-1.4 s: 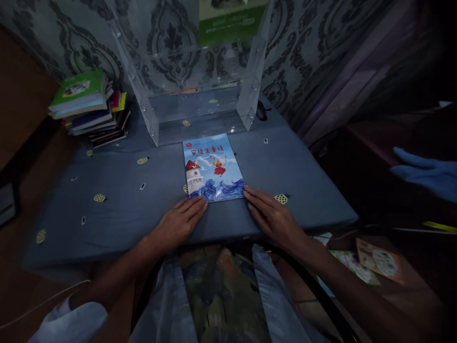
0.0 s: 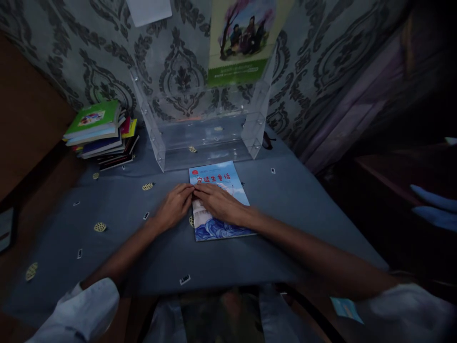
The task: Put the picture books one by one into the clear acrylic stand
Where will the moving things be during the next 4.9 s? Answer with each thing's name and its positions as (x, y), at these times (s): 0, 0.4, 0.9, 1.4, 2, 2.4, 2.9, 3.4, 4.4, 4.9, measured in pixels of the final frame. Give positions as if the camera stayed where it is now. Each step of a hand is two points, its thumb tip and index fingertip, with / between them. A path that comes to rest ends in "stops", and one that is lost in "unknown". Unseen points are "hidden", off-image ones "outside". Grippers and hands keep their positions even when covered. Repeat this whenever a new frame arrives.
blue picture book with waves and red figure: (219, 199) (220, 201) (220, 201) (220, 201) (219, 201) (218, 201) (222, 199) (223, 199) (223, 205) (236, 155)
left hand: (191, 194)/(199, 191) (193, 179)/(200, 173) (195, 179)/(200, 173) (197, 178)/(202, 171) (219, 174)/(227, 167) (227, 176)/(236, 169) (245, 207)/(251, 196) (229, 216)/(231, 199) (208, 192)/(208, 185) (204, 171)/(206, 159)
right hand: (199, 200)/(191, 196) (200, 184)/(191, 178) (232, 174)/(225, 166) (234, 174)/(226, 166) (233, 176)/(227, 166) (238, 188)/(230, 176) (250, 223)/(241, 204) (256, 229)/(246, 216) (245, 208)/(243, 184) (266, 170)/(257, 166)

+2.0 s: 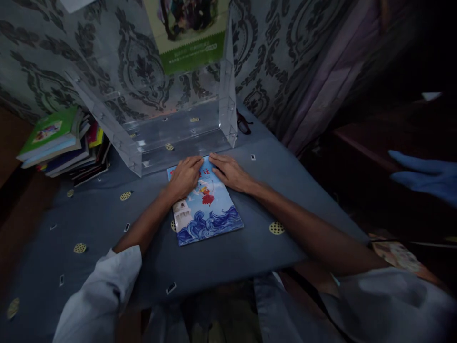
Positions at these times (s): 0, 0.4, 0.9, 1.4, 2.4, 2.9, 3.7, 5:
blue picture book with waves and red figure: (202, 198) (200, 198) (201, 197) (201, 198) (201, 204) (190, 156) (203, 207) (202, 205)
left hand: (197, 171)/(205, 161) (205, 171)/(214, 162) (225, 202)/(230, 189) (209, 214)/(209, 196) (180, 196)/(181, 187) (147, 185)/(156, 166) (180, 225)/(197, 214) (188, 194)/(188, 177)
right hand: (212, 170)/(206, 160) (217, 183)/(209, 171) (231, 218)/(220, 199) (237, 223)/(226, 211) (224, 203)/(221, 178) (228, 166)/(222, 161) (179, 202)/(165, 195) (213, 184)/(202, 173)

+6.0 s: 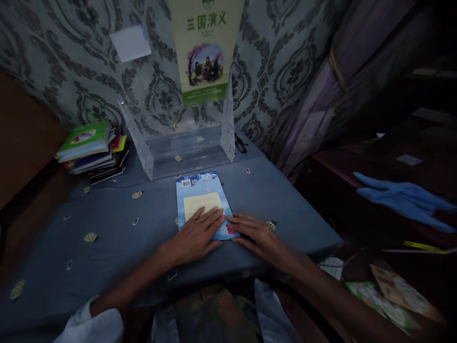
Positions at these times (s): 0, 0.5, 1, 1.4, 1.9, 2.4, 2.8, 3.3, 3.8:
blue picture book with waves and red figure: (204, 206) (200, 197) stops
left hand: (222, 243)/(227, 218) (215, 227)/(219, 205) (182, 188)/(183, 178) (199, 184)/(201, 174) (213, 180)/(217, 171) (231, 231)/(238, 212) (211, 223)/(219, 206) (177, 188)/(181, 179) (177, 188)/(180, 179)
right hand: (233, 236)/(223, 227) (229, 223)/(223, 218) (227, 221)/(221, 215) (227, 221)/(220, 216) (226, 221)/(220, 216) (229, 220)/(226, 192) (225, 227)/(218, 203) (180, 214)/(173, 202) (195, 231)/(182, 217)

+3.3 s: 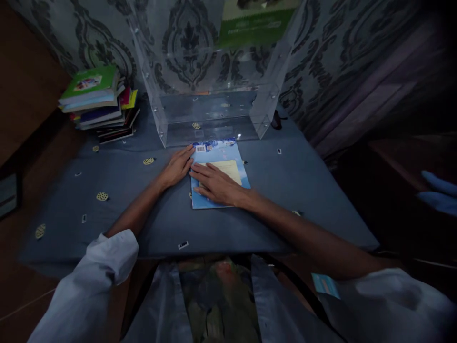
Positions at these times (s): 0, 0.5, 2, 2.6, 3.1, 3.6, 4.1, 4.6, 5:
blue picture book with waves and red figure: (218, 172) (219, 174) (221, 175) (224, 185) (221, 173) (217, 165) stops
left hand: (193, 159)/(197, 150) (193, 160)/(197, 150) (201, 183)/(201, 169) (205, 187)/(210, 179) (219, 172)/(221, 168) (224, 179)/(226, 161) (232, 185)/(229, 165) (234, 178)/(233, 169) (235, 177)/(234, 169)
right hand: (195, 188)/(187, 174) (210, 208)/(198, 192) (244, 196)/(234, 182) unknown

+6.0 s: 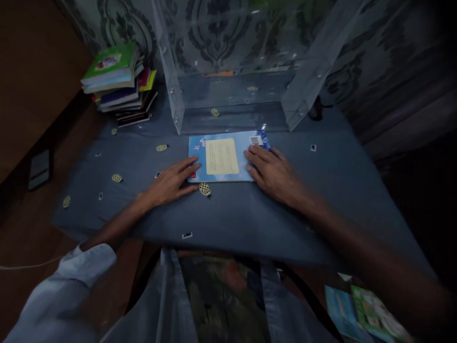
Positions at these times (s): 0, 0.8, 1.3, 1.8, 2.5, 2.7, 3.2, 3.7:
blue picture book with waves and red figure: (230, 156) (228, 156) (231, 157) (237, 171) (234, 175) (237, 179) (236, 177) (235, 212)
left hand: (198, 187)/(203, 166) (190, 177)/(195, 172) (199, 143)/(201, 136) (197, 167)/(197, 160) (213, 158)/(215, 148) (213, 158)/(217, 147) (212, 162)/(215, 149) (207, 204)/(217, 184)
right hand: (246, 166)/(240, 153) (201, 188)/(190, 180) (201, 190)/(191, 181) (215, 203)/(211, 202) (229, 175)/(222, 166) (230, 152)/(223, 141) (257, 179)/(251, 160) (259, 263)/(260, 228)

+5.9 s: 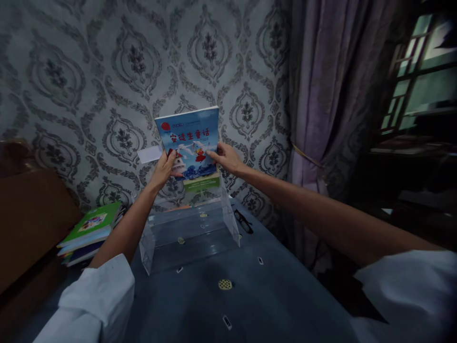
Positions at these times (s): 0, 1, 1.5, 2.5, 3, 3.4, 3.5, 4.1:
blue picture book with waves and red figure: (191, 146) (196, 147) (196, 156) (196, 164) stops
left hand: (176, 148)/(178, 147) (185, 155)/(183, 157) (185, 162)/(183, 163) (185, 167)/(184, 165) (184, 168)/(181, 165) (184, 168)/(181, 166) (183, 168)/(181, 167) (175, 176)/(174, 171)

